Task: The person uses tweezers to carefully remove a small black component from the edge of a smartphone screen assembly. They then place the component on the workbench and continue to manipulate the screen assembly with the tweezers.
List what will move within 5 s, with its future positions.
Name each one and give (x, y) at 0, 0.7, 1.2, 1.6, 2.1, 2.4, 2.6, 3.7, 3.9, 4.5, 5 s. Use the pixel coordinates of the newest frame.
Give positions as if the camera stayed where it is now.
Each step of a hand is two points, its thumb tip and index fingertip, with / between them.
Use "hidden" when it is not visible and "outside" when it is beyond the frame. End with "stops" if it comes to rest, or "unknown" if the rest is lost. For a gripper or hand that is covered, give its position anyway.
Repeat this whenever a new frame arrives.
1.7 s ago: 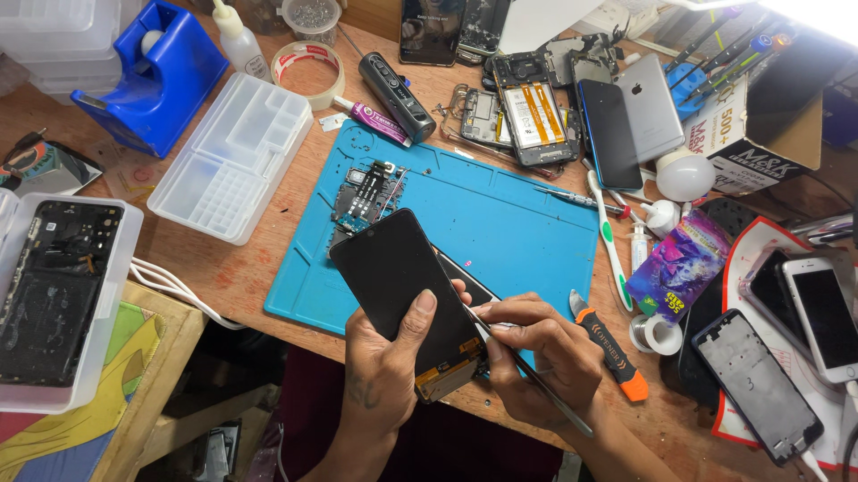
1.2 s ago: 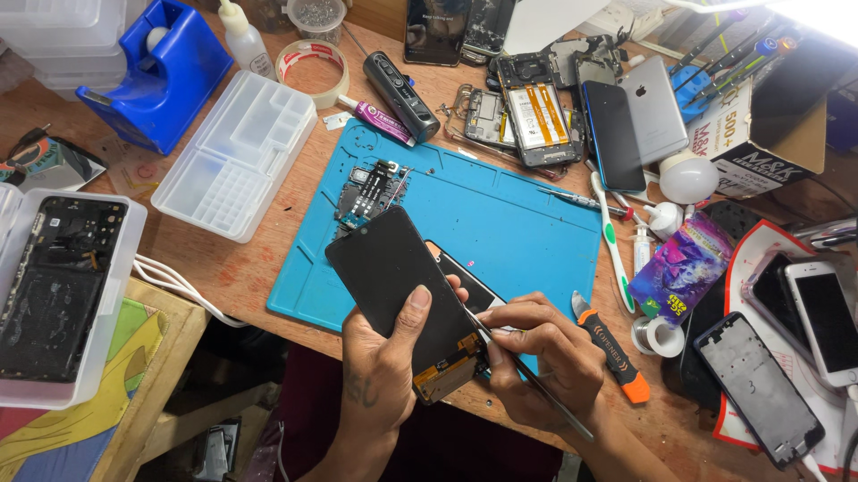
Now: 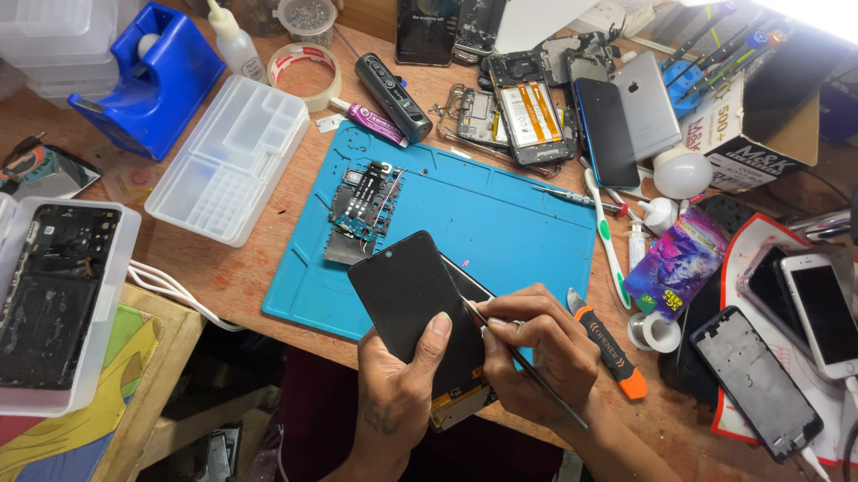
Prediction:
black smartphone screen assembly: (422, 328) (403, 322) (408, 324) (413, 327) (417, 332) (420, 334) (422, 335) (429, 346) (427, 348) stops
metal tweezers: (526, 364) (513, 361) (510, 362) (506, 356) (510, 360) (514, 362) (519, 364) (517, 360) (526, 372) (516, 363) (520, 373)
left hand: (440, 317)/(459, 314) (419, 306)/(432, 289) (422, 308)/(438, 290) (427, 310)/(444, 293) (432, 315)/(448, 297) (437, 319)/(453, 307) (436, 319)/(452, 308) (444, 329)/(461, 332) (434, 324)/(453, 320) stops
right hand: (487, 324)/(503, 331) (474, 330)/(489, 322) (471, 332)/(481, 323) (469, 329)/(477, 323) (474, 328)/(485, 329) (478, 327)/(491, 330) (477, 323)/(495, 333) (480, 323)/(498, 333) (481, 324)/(503, 337) (481, 327)/(494, 333) (481, 329)/(502, 340)

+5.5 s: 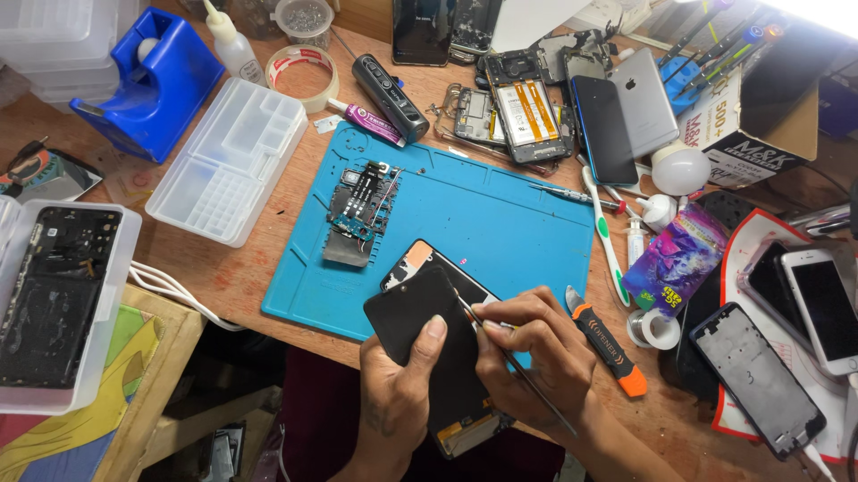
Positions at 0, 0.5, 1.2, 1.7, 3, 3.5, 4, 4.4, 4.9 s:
black smartphone screen assembly: (434, 357) (435, 361) (433, 362) (431, 363) (387, 385) (367, 401) (353, 418) (349, 416) (347, 382)
metal tweezers: (517, 366) (514, 360) (521, 363) (515, 363) (530, 345) (489, 375) (442, 429) (438, 420) (504, 293)
left hand: (434, 324)/(456, 325) (436, 328)/(458, 329) (434, 331)/(454, 318) (426, 321)/(450, 323) (375, 337)/(404, 340) (346, 356)/(375, 341) (334, 371)/(362, 365) (335, 364)/(364, 367) (336, 339)/(351, 331)
right hand: (480, 324)/(496, 336) (475, 322)/(497, 332) (479, 327)/(495, 324) (475, 330)/(490, 326) (498, 347)/(489, 345) (451, 372)/(436, 328) (409, 403)/(407, 390) (405, 389)/(407, 382) (432, 339)/(467, 296)

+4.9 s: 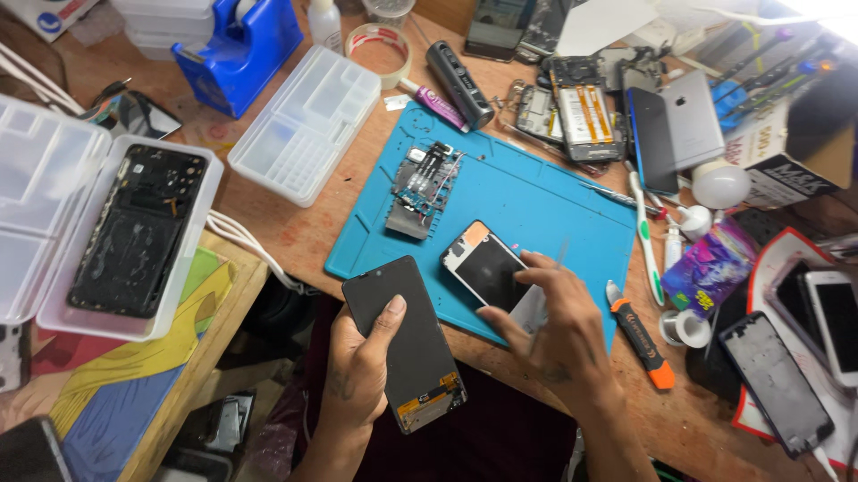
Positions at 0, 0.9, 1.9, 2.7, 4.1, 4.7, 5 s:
black smartphone screen assembly: (404, 343) (495, 262) (405, 253) (495, 266) stops
metal tweezers: (560, 274) (635, 263) (467, 437) (583, 330) (571, 324) (567, 325) (565, 328)
silver and black phone midframe: (501, 281) (604, 246) (611, 255) stops
left hand: (398, 301)/(409, 297) (504, 234)/(473, 179) (414, 216)/(386, 154) (508, 238)/(475, 184) (511, 228)/(505, 192) (517, 270)/(510, 223) (515, 270)/(508, 225)
right hand: (485, 312)/(523, 274) (572, 265)/(624, 244) (437, 446)/(428, 420) (564, 318)/(555, 301) (563, 320)/(553, 289) (554, 324)/(554, 304) (551, 326)/(552, 307)

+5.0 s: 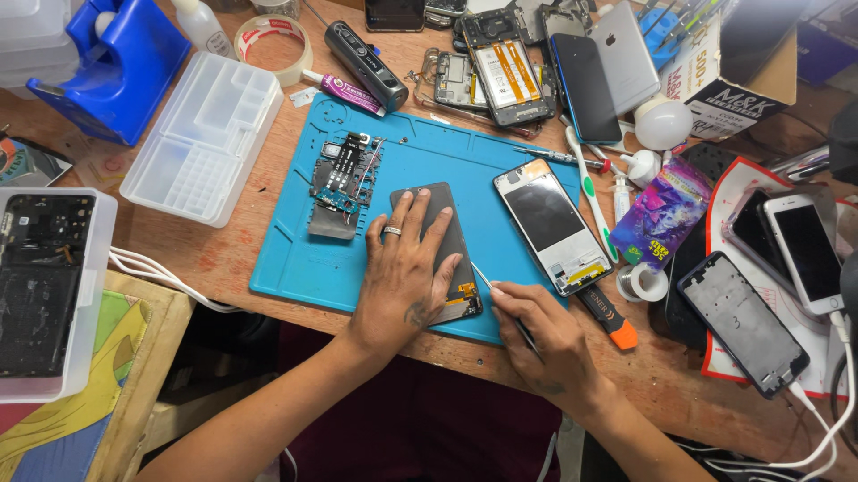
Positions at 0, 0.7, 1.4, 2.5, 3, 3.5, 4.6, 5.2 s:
black smartphone screen assembly: (436, 252) (436, 254) (435, 254) (433, 253) (440, 254) (427, 261) (397, 257) (400, 266)
metal tweezers: (509, 312) (496, 305) (490, 288) (479, 228) (488, 233) (498, 236) (510, 240) (506, 249)
left hand: (456, 258)/(443, 211) (455, 257)/(442, 210) (454, 255)/(437, 209) (452, 256)/(437, 208) (469, 257)/(436, 207) (462, 272)/(456, 199) (441, 268)/(404, 203) (433, 262)/(394, 181)
right hand: (497, 312)/(493, 293) (487, 310)/(485, 291) (483, 291)/(480, 269) (465, 225)/(463, 207) (471, 230)/(473, 209) (483, 233)/(485, 207) (488, 233)/(485, 217) (480, 239)/(483, 223)

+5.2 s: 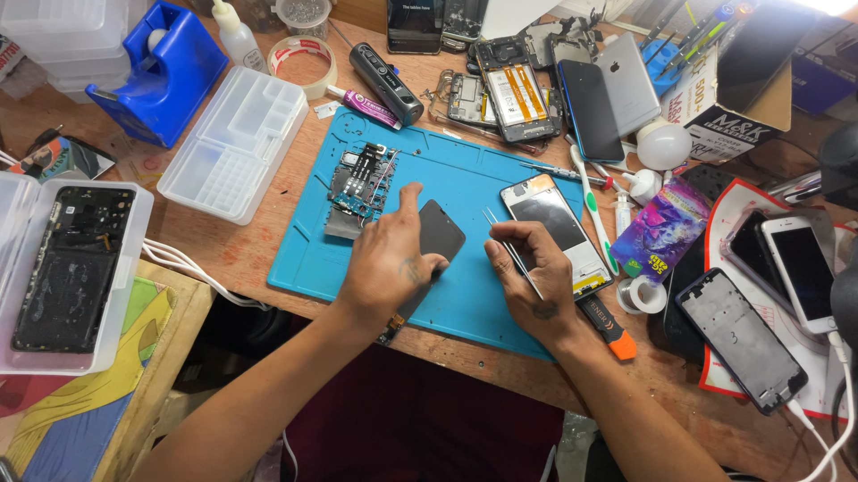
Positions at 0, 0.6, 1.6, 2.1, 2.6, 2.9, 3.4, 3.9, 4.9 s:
black smartphone screen assembly: (414, 268) (436, 272) (447, 276) (450, 280) (451, 283) stops
metal tweezers: (515, 256) (533, 260) (520, 256) (522, 257) (528, 258) (532, 255) stops
left hand: (446, 265)/(413, 189) (438, 206)/(448, 233) (439, 218)/(456, 239) (446, 221)/(462, 240) (449, 224)/(467, 240) (452, 229)/(468, 243) (446, 227)/(459, 250) (447, 229)/(461, 247) (452, 231)/(462, 254)
right hand: (490, 246)/(494, 231) (505, 248)/(505, 210) (492, 248)/(487, 214) (494, 247)/(492, 214) (497, 245)/(492, 216) (501, 243)/(494, 215) (510, 251)/(499, 224) (506, 251)/(497, 224) (501, 245)/(496, 221)

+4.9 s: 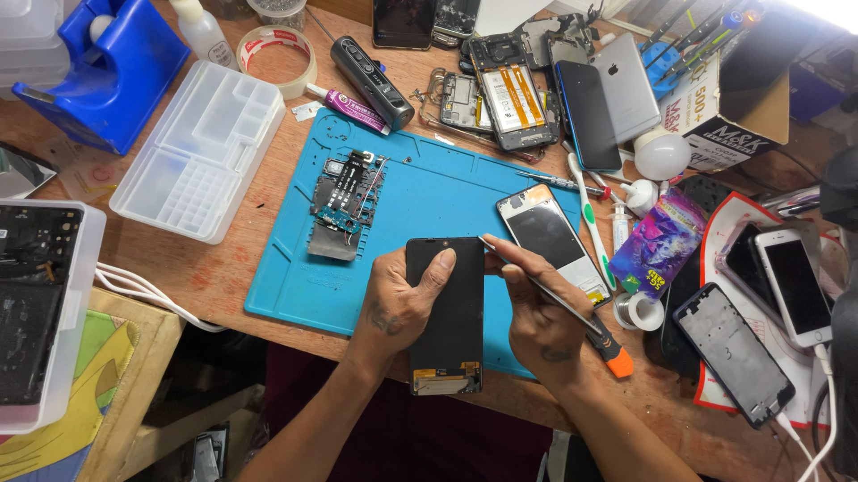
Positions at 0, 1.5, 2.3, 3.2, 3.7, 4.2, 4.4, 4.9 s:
black smartphone screen assembly: (445, 315) (430, 325) (428, 332) stops
metal tweezers: (540, 285) (555, 286) (549, 290) (559, 297) (553, 300) (563, 302) (559, 307) (549, 306)
left hand: (449, 254)/(457, 276) (446, 264)/(454, 281) (455, 273)/(455, 287) stops
right hand: (502, 271)/(497, 243) (521, 280)/(503, 263) (507, 286)/(492, 266) (520, 293)/(506, 278) (510, 297)/(496, 279) (521, 295)/(509, 283) (516, 294)/(506, 282) (508, 298)/(495, 282)

